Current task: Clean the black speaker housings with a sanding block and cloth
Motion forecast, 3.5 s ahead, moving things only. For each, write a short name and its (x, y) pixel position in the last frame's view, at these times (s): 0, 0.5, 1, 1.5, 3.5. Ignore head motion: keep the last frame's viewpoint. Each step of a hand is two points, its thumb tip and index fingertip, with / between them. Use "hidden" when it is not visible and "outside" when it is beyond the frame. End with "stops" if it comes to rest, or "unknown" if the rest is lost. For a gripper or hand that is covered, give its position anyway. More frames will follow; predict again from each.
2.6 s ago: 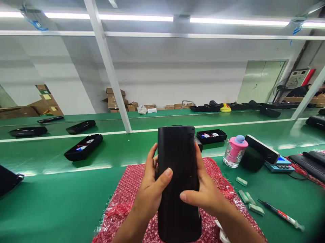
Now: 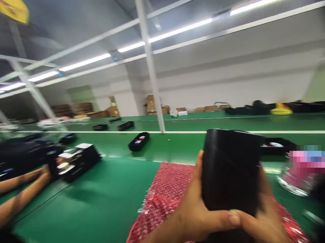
black speaker housing: (232, 189) (226, 191) (226, 189) (226, 188) (206, 140)
left hand: (248, 230)/(206, 154) (248, 207)/(202, 154) (247, 207)/(202, 154) (250, 213)/(201, 154) (216, 129)/(210, 128)
right hand: (228, 200)/(248, 160) (228, 206)/(246, 157) (229, 211)/(247, 156) (231, 208)/(249, 154) outside

